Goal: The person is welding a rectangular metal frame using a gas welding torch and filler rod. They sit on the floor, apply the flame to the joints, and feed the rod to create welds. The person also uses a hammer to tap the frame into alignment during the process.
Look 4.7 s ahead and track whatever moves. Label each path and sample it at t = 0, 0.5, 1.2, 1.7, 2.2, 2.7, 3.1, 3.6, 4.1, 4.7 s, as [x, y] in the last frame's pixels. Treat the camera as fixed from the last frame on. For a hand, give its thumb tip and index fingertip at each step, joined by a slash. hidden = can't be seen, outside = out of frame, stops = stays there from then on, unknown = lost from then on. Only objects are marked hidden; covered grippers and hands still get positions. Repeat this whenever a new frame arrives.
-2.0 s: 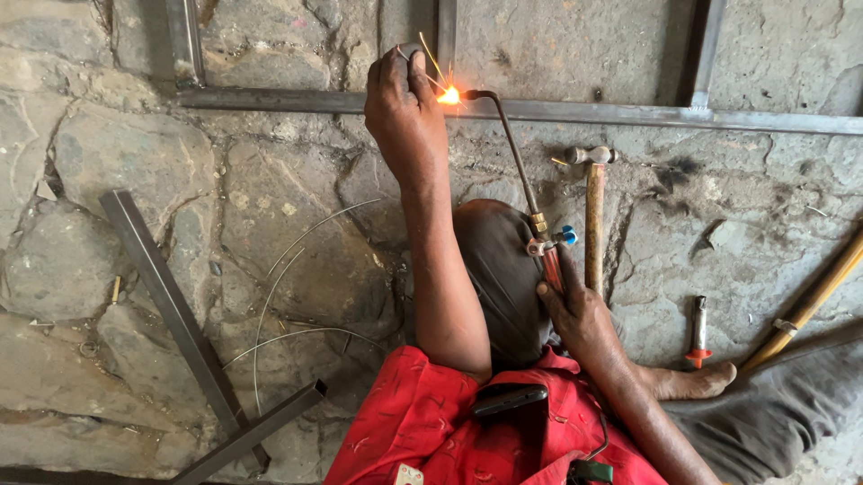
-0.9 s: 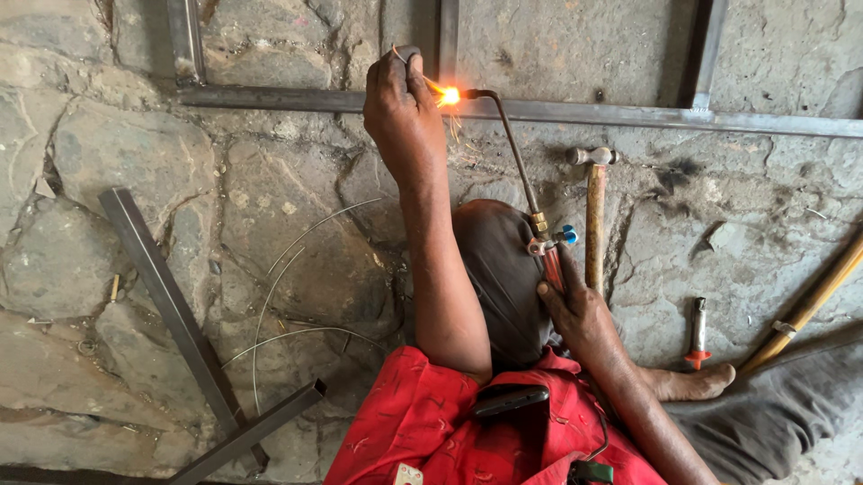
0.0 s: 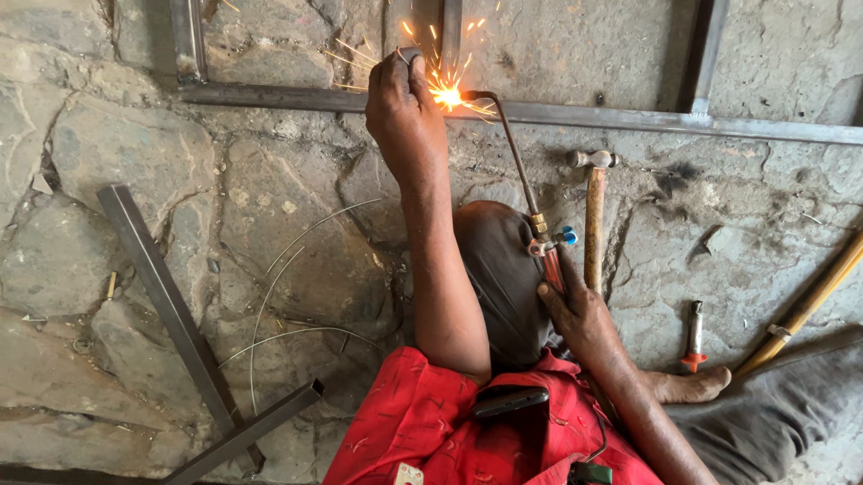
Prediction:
left hand: [414, 63]/[414, 55] [413, 64]/[413, 55] [412, 62]/[412, 56] [414, 62]/[412, 56] [414, 60]/[411, 56] [413, 62]/[410, 58] [410, 66]/[400, 62] [412, 65]/[401, 69] stops

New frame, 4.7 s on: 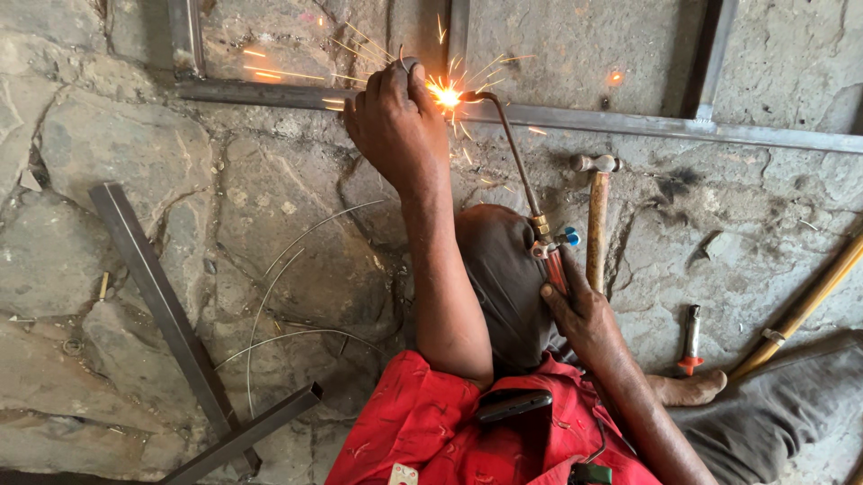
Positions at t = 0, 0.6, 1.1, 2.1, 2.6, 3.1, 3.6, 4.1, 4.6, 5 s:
short thin filler rod: [409, 71] [429, 60] [410, 68] [404, 66] [404, 64] [403, 64] [398, 62] [395, 62] stops

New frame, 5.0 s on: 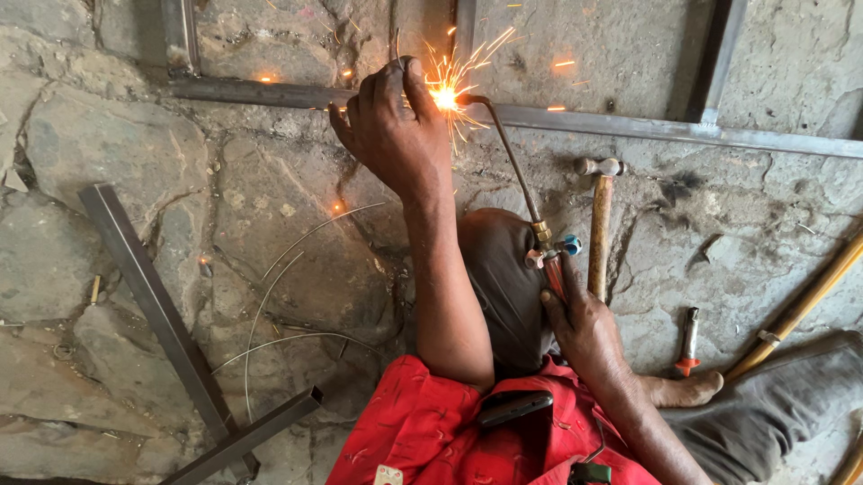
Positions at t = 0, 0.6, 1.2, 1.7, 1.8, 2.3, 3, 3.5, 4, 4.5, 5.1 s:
gas welding torch with red handle: [545, 244] [543, 244] [564, 243] [617, 344] [615, 354] [616, 367] [617, 371] [617, 381] [588, 368] [611, 378] [636, 396]
short thin filler rod: [398, 57] [379, 59] [366, 77] [371, 184] hidden hidden hidden hidden hidden hidden hidden
left hand: [411, 64]/[404, 63] [403, 59]/[403, 55] [406, 62]/[401, 42] [362, 172]/[365, 158] [358, 184]/[366, 166] [612, 413]/[644, 381] [620, 395]/[641, 388] [615, 410]/[622, 408] [594, 391]/[614, 368] [614, 393]/[628, 387] [582, 322]/[608, 316]
right hand: [547, 299]/[565, 251] [545, 297]/[564, 250] [557, 296]/[565, 264] [586, 394]/[587, 367] [584, 401]/[585, 374] [583, 401]/[580, 363] [635, 371]/[624, 351] [639, 375]/[618, 359] [616, 375]/[576, 368] [619, 390]/[591, 378] [620, 404]/[617, 395]

